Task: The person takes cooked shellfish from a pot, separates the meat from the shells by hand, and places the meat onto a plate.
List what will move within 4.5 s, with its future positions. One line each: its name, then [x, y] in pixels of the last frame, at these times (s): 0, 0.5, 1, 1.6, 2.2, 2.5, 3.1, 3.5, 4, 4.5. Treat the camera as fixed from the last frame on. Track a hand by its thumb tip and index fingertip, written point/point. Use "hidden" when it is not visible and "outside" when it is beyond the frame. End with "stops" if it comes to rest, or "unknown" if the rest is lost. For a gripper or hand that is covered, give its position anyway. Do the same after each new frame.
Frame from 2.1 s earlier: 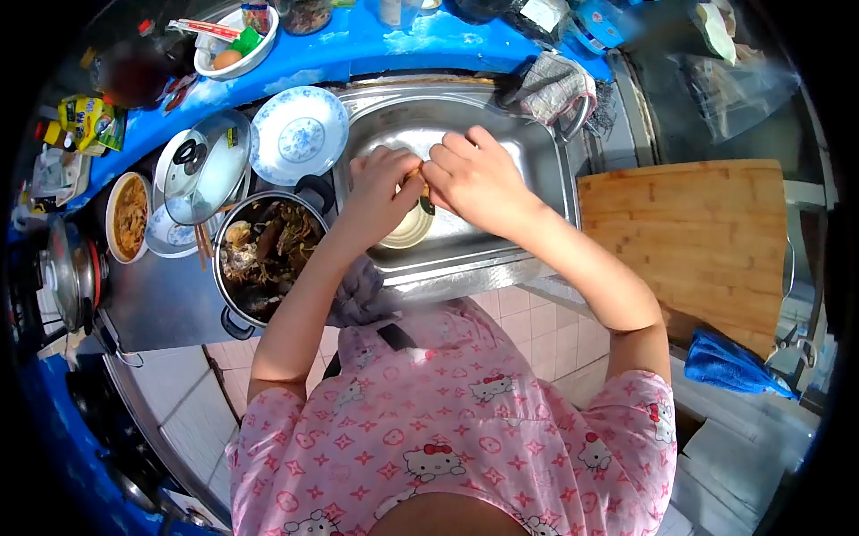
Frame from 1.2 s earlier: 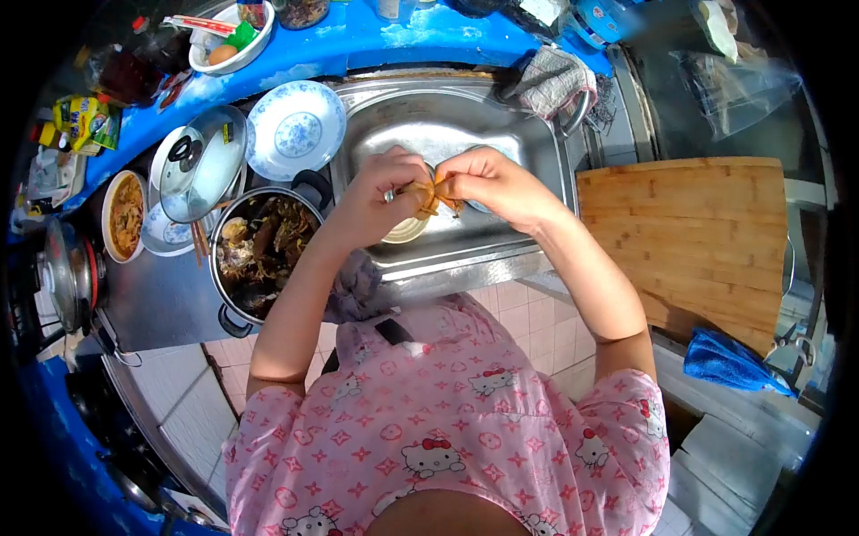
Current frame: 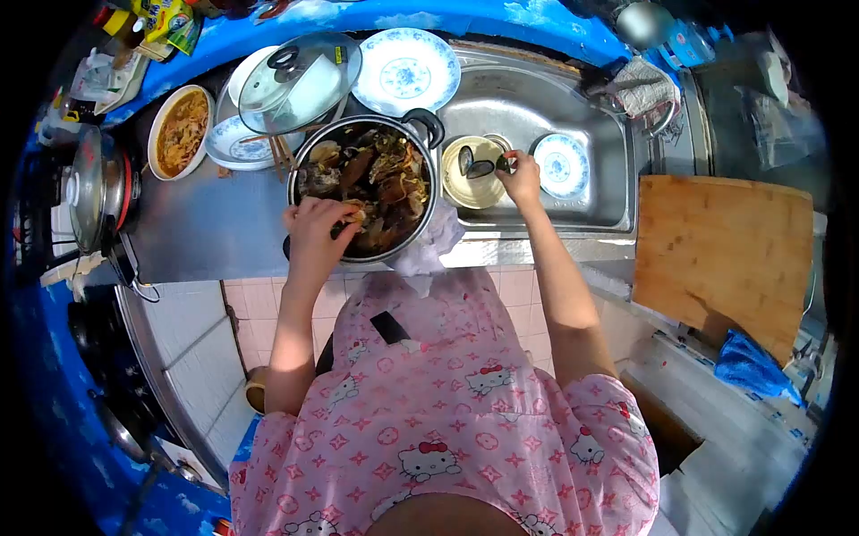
orange mussel meat: [353, 214] [342, 220] [316, 216] [328, 214] [421, 95] [412, 92] stops
ribbed orange scallop: [357, 167] [357, 167] [352, 173] [438, 183] [472, 161] [470, 167] [373, 201] [371, 200] [374, 199] [378, 193]
left hand: [356, 226]/[353, 212] [336, 235]/[333, 222] [307, 238]/[292, 225] [318, 231]/[313, 207] [423, 95]/[421, 89] [434, 90]/[430, 82] [361, 218]/[361, 171] [350, 227]/[352, 178] [351, 232]/[367, 179] [354, 231]/[370, 183]
right hand: [497, 166]/[507, 165] [419, 173]/[415, 157] [357, 175]/[353, 167] [440, 194]/[453, 204] [478, 178]/[492, 164] [475, 186]/[499, 170] [376, 236]/[365, 168] [364, 236]/[354, 171] [365, 234]/[359, 174] [371, 235]/[360, 171]

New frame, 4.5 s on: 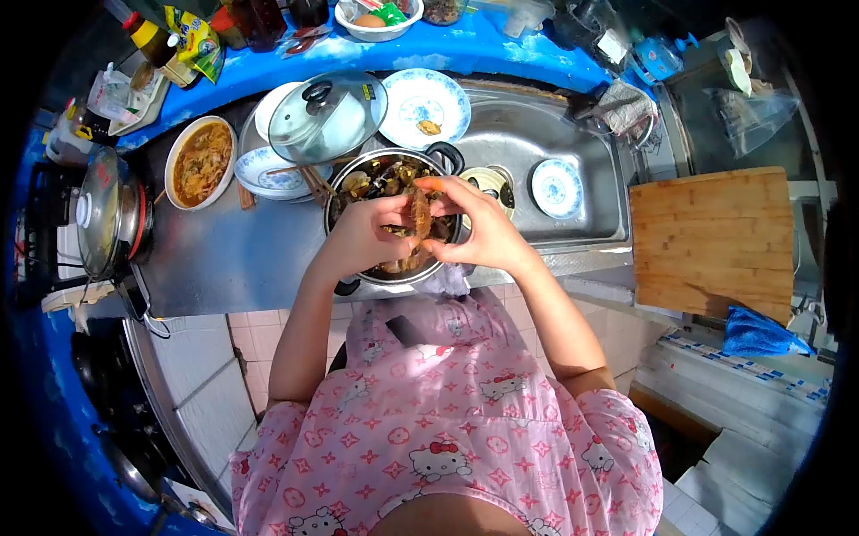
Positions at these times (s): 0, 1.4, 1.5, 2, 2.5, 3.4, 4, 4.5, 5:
ribbed orange scallop: [420, 214] [485, 206] [486, 210] [472, 215] [455, 213] [444, 220] [443, 222] [451, 228] [485, 207]
left hand: [410, 244]/[420, 203] [436, 213]/[451, 191] [435, 215]/[449, 194] [457, 221]/[448, 197] [438, 222]/[425, 195] [432, 226]/[416, 200] [428, 229]/[413, 201] [436, 235]/[423, 208] [477, 205]/[469, 187]
right hand: [431, 244]/[421, 188] [545, 218]/[512, 167] [550, 228]/[510, 174] [522, 238]/[491, 180] [480, 206]/[495, 194] [478, 208]/[486, 192] [464, 218]/[478, 202] [470, 228]/[483, 217] [526, 211]/[535, 204]

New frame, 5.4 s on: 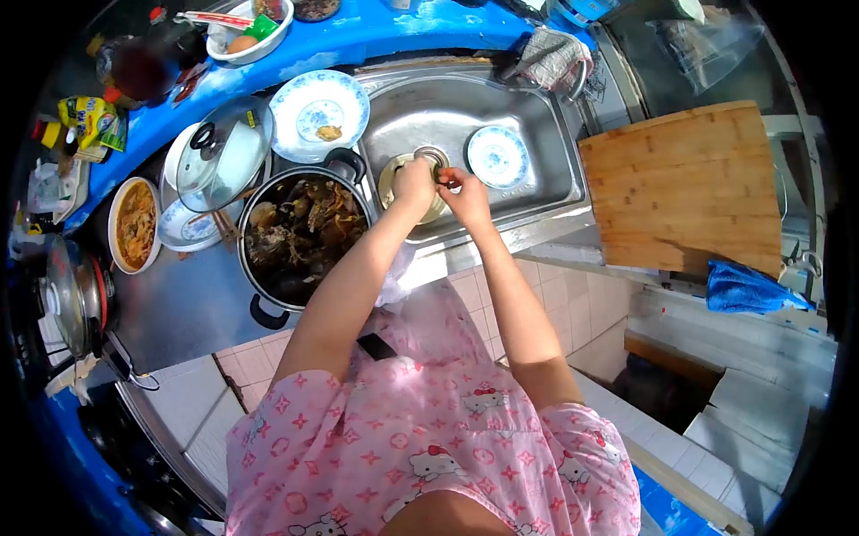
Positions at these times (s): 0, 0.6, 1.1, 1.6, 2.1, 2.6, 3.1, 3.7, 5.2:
ribbed orange scallop: [428, 174] [420, 188] [414, 199] stops
clam shell with cream interior: hidden hidden hidden [275, 256] [273, 245] [279, 242] [282, 244] [298, 270] [296, 251]
left hand: [427, 172]/[419, 165] [296, 235]/[291, 221] [249, 276]/[245, 262] [268, 263]/[260, 242] [269, 238]/[267, 223] [262, 223]/[274, 243] [269, 233]/[271, 237] [278, 253]/[274, 242] [277, 245]/[288, 247]
right hand: [442, 187]/[444, 173] [371, 212]/[366, 202] [271, 228]/[264, 218] [300, 269]/[286, 265] [300, 269]/[291, 258] [316, 260]/[307, 252] [289, 246]/[289, 231] [326, 235]/[321, 221] [309, 248]/[299, 243]

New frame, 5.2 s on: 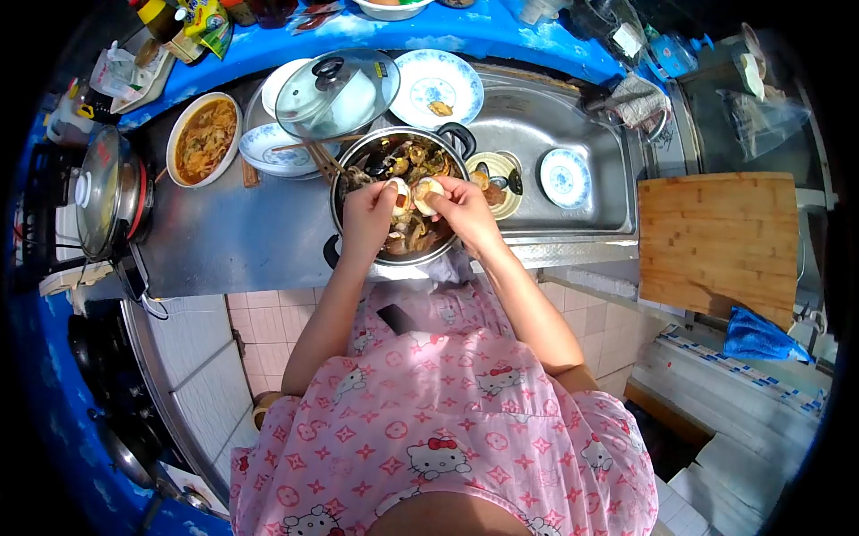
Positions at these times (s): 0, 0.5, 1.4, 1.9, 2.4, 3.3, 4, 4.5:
clam shell with cream interior: [413, 196] [417, 194] [427, 185] [438, 197] [437, 199] [520, 188] [481, 179] [481, 179]
pale yellow clam meat: [424, 192] [429, 189] [433, 182] [433, 190] [432, 187] [446, 106] stops
left hand: [394, 185]/[399, 192] [397, 184]/[400, 196] [431, 191]/[424, 167] [435, 201]/[432, 186] [435, 198]/[431, 182] [452, 115]/[448, 103] [342, 209]/[343, 198] [340, 213]/[339, 203]
right hand: [427, 196]/[416, 190] [432, 191]/[419, 177] [442, 186]/[434, 174] [449, 187]/[440, 187] [448, 189]/[439, 193] [531, 190]/[531, 189] [405, 216]/[405, 203] [379, 245]/[380, 219]

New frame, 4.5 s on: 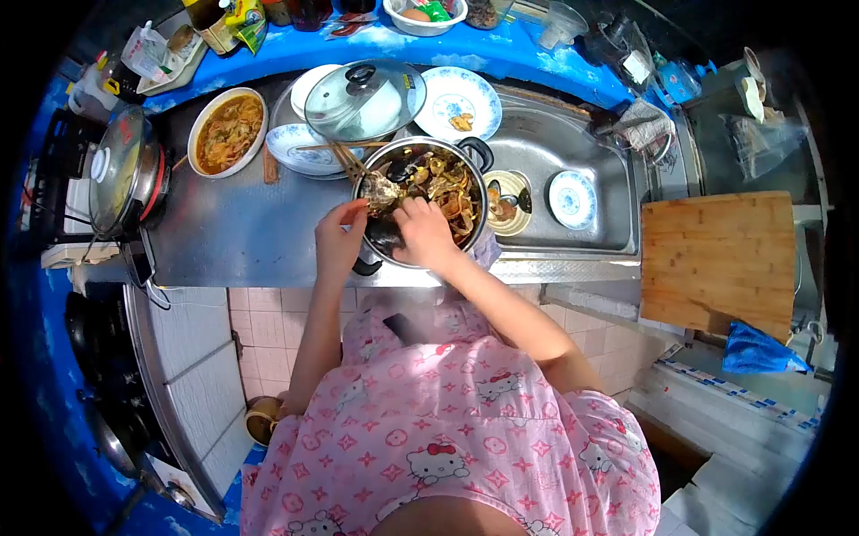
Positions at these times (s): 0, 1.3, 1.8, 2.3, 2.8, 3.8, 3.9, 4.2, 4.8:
small gray-white clam shell: hidden [433, 180] [448, 193] [467, 179] [493, 159] [500, 127] [524, 161] hidden hidden
tiny clam meat morsel: hidden hidden hidden [469, 174] [487, 155] [459, 133] stops
left hand: [363, 212]/[363, 202] [428, 185]/[418, 189] [446, 195]/[440, 207] [461, 179]/[454, 187] [481, 162]/[482, 174] [453, 128]/[454, 139] [433, 157]/[430, 162] [431, 191]/[426, 185] [418, 213]/[402, 211]
right hand: [398, 248]/[400, 222] [446, 186]/[447, 177] [463, 188]/[458, 179] [485, 183]/[470, 155] [503, 159]/[482, 147] [507, 121]/[503, 129] [525, 151]/[521, 157] [511, 180]/[509, 173] [435, 197]/[446, 201]

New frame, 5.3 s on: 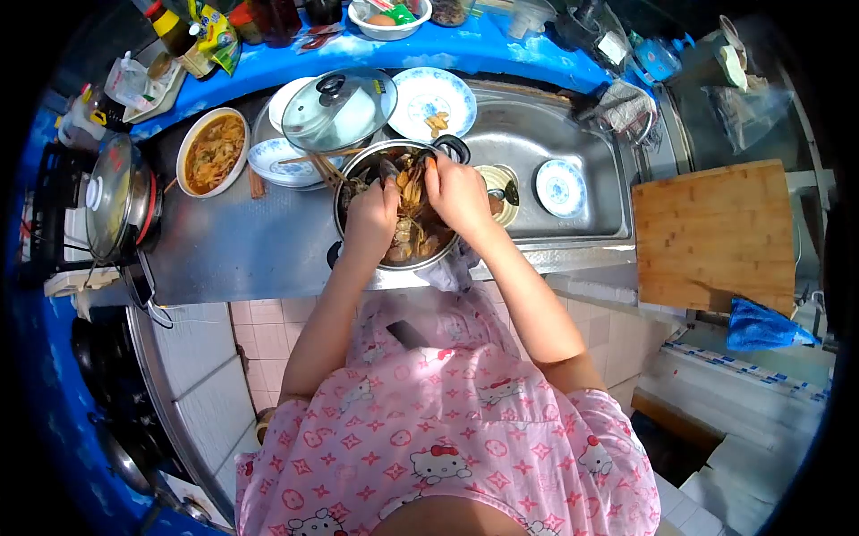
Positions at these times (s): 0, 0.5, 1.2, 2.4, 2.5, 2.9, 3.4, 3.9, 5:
large dark mussel: [404, 177] [411, 172] [413, 156] [416, 167] [416, 167] [417, 165] [417, 174] [417, 191] [415, 185]
left hand: [393, 184]/[389, 196] [395, 184]/[391, 185] [386, 139]/[394, 155] [376, 133]/[397, 159] [376, 132]/[397, 153] [377, 127]/[398, 145] [373, 144]/[397, 150] [399, 152]/[410, 181] [374, 167]/[384, 180]
right hand: [428, 164]/[435, 169] [439, 156]/[442, 162] [429, 133]/[436, 145] [441, 124]/[425, 135] [441, 123]/[424, 135] [439, 123]/[422, 136] [445, 134]/[428, 146] [424, 150]/[418, 164] [456, 157]/[461, 167]

